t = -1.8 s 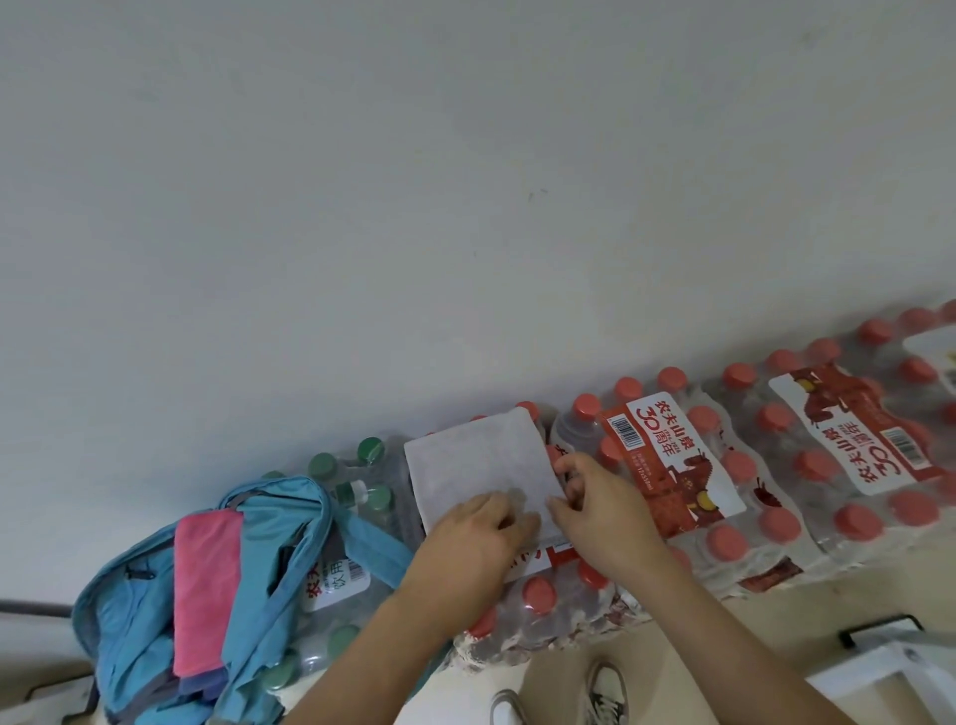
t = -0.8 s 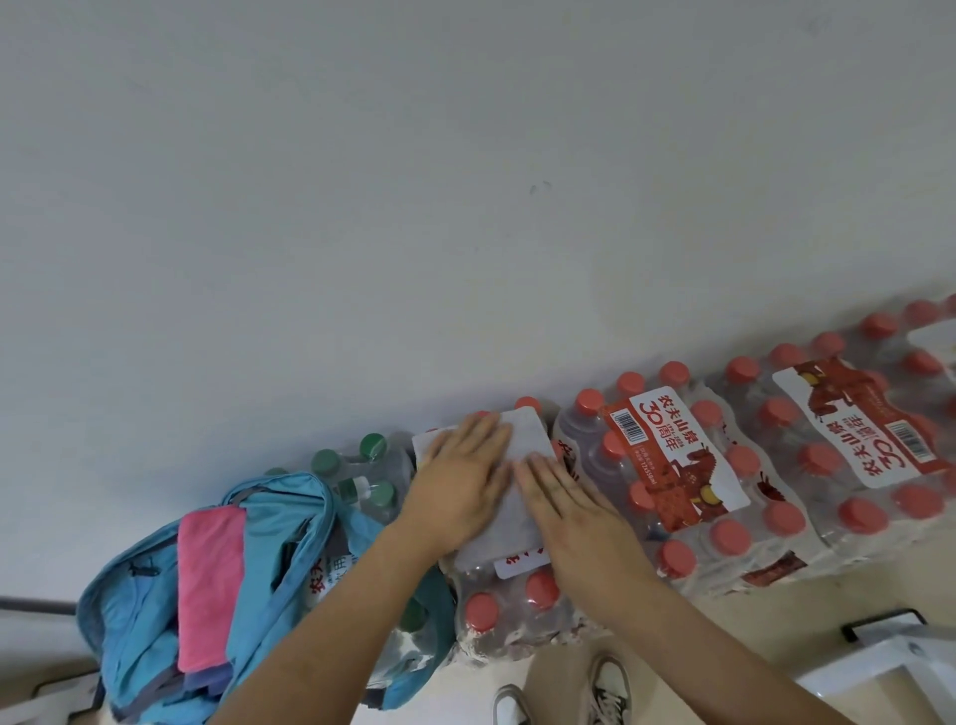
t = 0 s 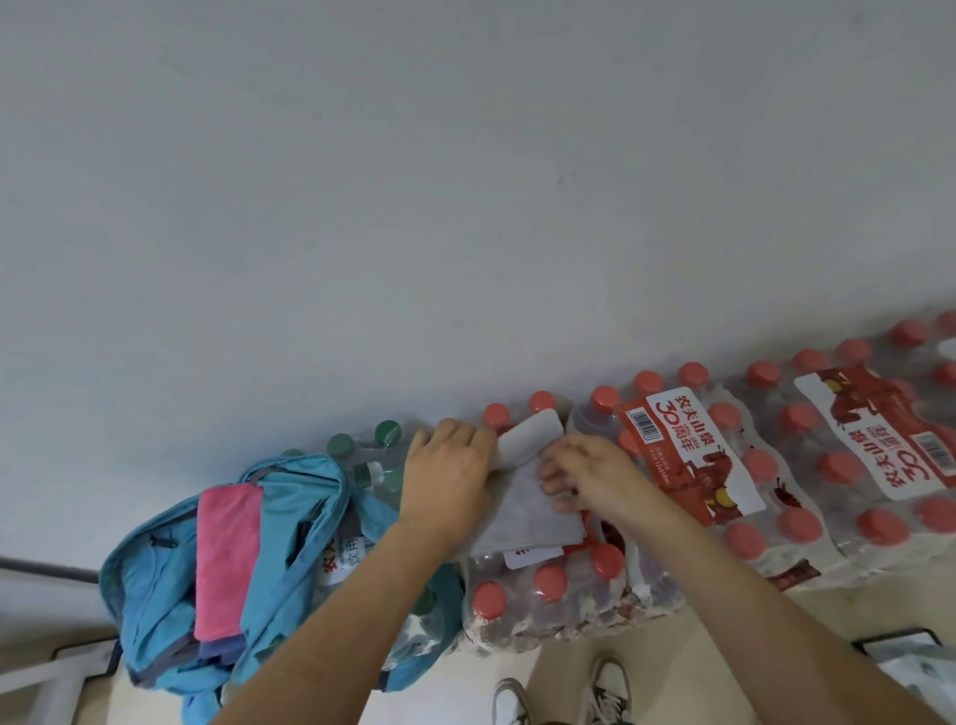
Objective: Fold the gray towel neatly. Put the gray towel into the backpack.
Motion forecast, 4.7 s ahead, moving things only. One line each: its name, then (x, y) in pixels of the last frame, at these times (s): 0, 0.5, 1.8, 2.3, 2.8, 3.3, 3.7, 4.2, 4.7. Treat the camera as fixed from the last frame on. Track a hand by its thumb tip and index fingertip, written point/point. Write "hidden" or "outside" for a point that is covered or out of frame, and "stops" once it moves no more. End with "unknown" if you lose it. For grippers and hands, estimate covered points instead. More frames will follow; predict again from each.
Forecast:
gray towel: (520, 493) (514, 513) (506, 511) (440, 602) outside (109, 630) (147, 591) hidden hidden
blue backpack: (233, 580) (233, 580) (233, 580) (233, 580) (233, 580) (289, 576) (303, 572) (246, 583) (246, 589)
left hand: (492, 477)/(477, 462) (476, 551)/(485, 500) (518, 560)/(502, 484) (456, 582)/(421, 474) outside (63, 663)/(43, 644) (97, 574)/(109, 597) (44, 548)/(89, 552) (128, 546)/(127, 497)
right hand: (543, 445)/(534, 458) (534, 494)/(534, 492) (517, 539)/(497, 480) (446, 597)/(441, 503) outside/(345, 636) (113, 609)/(139, 572) (161, 605)/(166, 571) (161, 596)/(157, 572) (282, 542)/(272, 513)

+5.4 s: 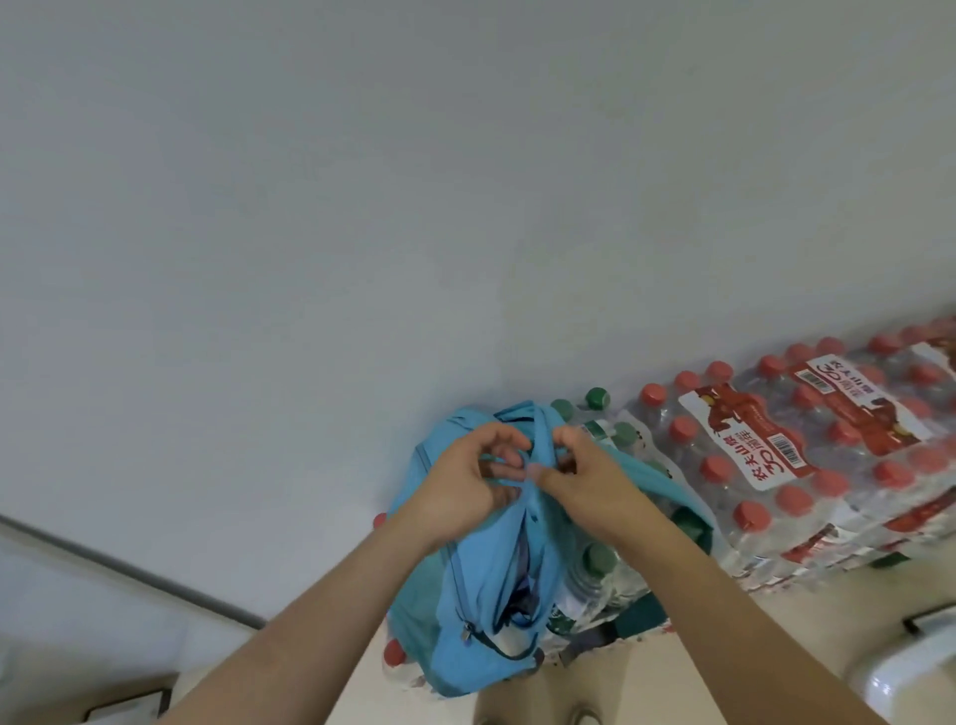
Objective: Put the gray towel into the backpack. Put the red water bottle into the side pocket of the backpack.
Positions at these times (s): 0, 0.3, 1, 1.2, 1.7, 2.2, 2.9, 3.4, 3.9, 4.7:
blue backpack: (485, 550) (488, 557) (481, 495) (493, 458) (732, 365) (765, 338) (712, 342) (738, 341) (707, 280) (707, 280)
left hand: (504, 492)/(525, 449) (508, 483)/(553, 416) (517, 317)/(466, 320) (603, 202)/(560, 213) outside (925, 107)/(908, 126) (847, 311)/(839, 261) (863, 318)/(885, 279) outside outside
right hand: (526, 466)/(531, 454) (540, 504)/(540, 466) (565, 293)/(534, 249) (655, 162)/(656, 68) outside outside (884, 313)/(882, 257) outside outside outside

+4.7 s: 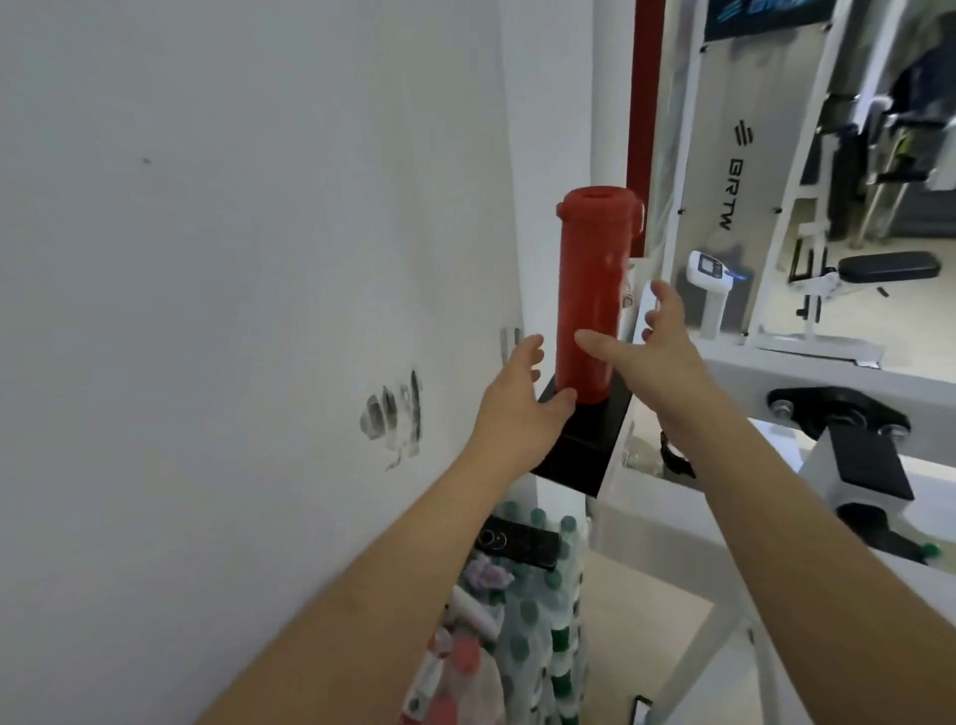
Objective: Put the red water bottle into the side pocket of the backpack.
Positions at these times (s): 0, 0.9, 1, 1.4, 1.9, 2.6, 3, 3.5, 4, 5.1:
red water bottle: (595, 294) (132, 575) outside hidden hidden hidden hidden hidden hidden hidden
left hand: (574, 386)/(545, 333) (157, 710)/(225, 589) outside unknown
right hand: (578, 329)/(647, 276) (84, 477)/(132, 397) outside unknown

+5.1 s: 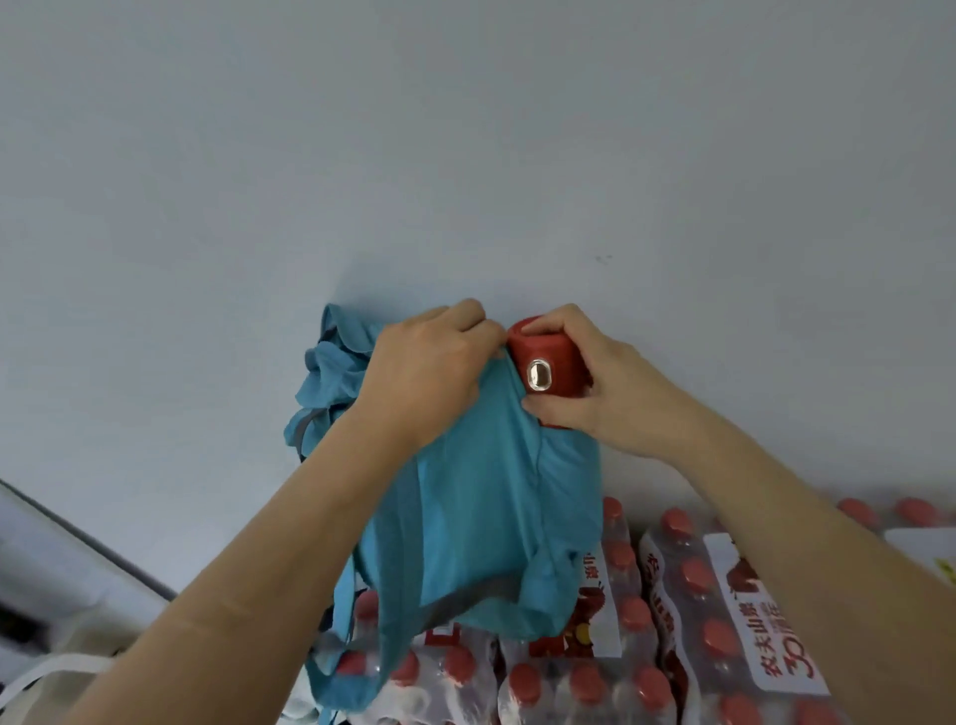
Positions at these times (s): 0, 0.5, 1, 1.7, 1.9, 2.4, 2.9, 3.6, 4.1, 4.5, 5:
blue backpack: (456, 478) (526, 513) (521, 515) (512, 527) (512, 522) (503, 529) (507, 517) (518, 517) (530, 505) (527, 509) (513, 521)
red water bottle: (550, 381) (680, 407) (634, 385) stops
left hand: (469, 354)/(486, 349) (592, 421)/(590, 426) (594, 457)/(647, 425) (593, 483)/(602, 456) (579, 453)/(607, 456) (562, 447)/(589, 448) (590, 469)/(570, 470) (586, 423)/(591, 428) (623, 422)/(609, 422) (592, 424)/(577, 425) (588, 445)/(577, 471)
right hand: (522, 404)/(519, 334) (651, 434)/(663, 380) (662, 494)/(642, 459) (636, 523)/(613, 516) (623, 490)/(608, 492) (567, 477)/(564, 472) (580, 467)/(607, 473) (590, 417)/(599, 452) (616, 385)/(624, 420) (614, 405)/(592, 419) (585, 460)/(580, 457)

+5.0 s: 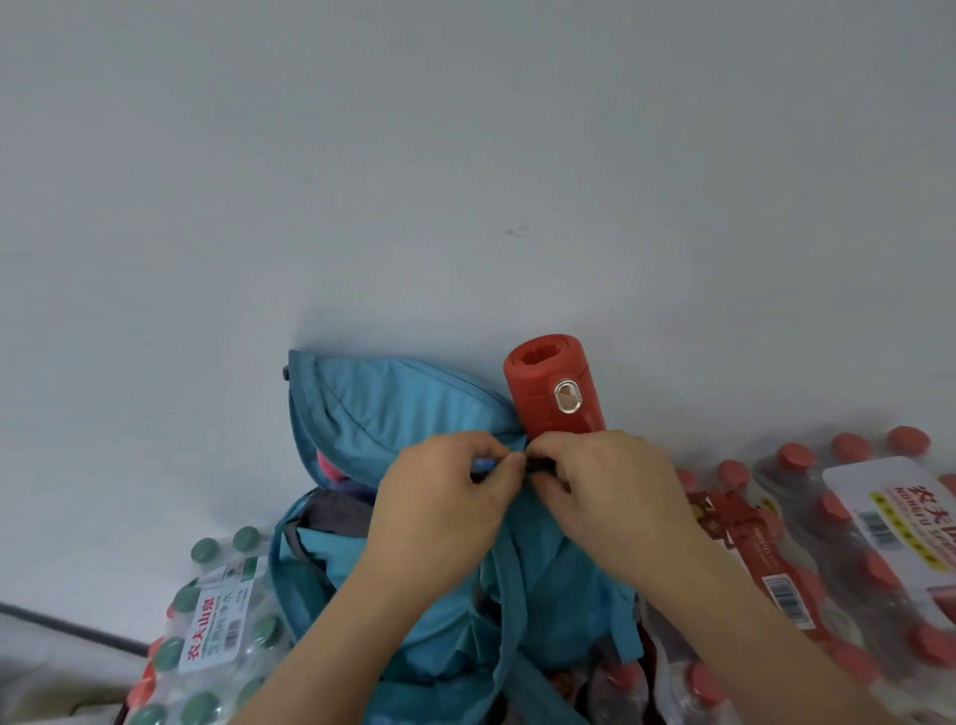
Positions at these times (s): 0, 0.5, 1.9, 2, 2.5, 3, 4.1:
blue backpack: (448, 546) (465, 547) (437, 553) (432, 543) (426, 521) (453, 496) (463, 513)
left hand: (522, 448)/(514, 478) (486, 449)/(460, 496) (340, 334)/(329, 377) (337, 322)/(316, 371) (257, 333)/(271, 376) (307, 467)/(302, 500) (437, 636)/(452, 518)
right hand: (522, 463)/(517, 459) (554, 453)/(552, 451) (378, 340)/(368, 321) (355, 344)/(364, 347) (292, 315)/(318, 324) (388, 287)/(391, 297) (484, 622)/(491, 484)

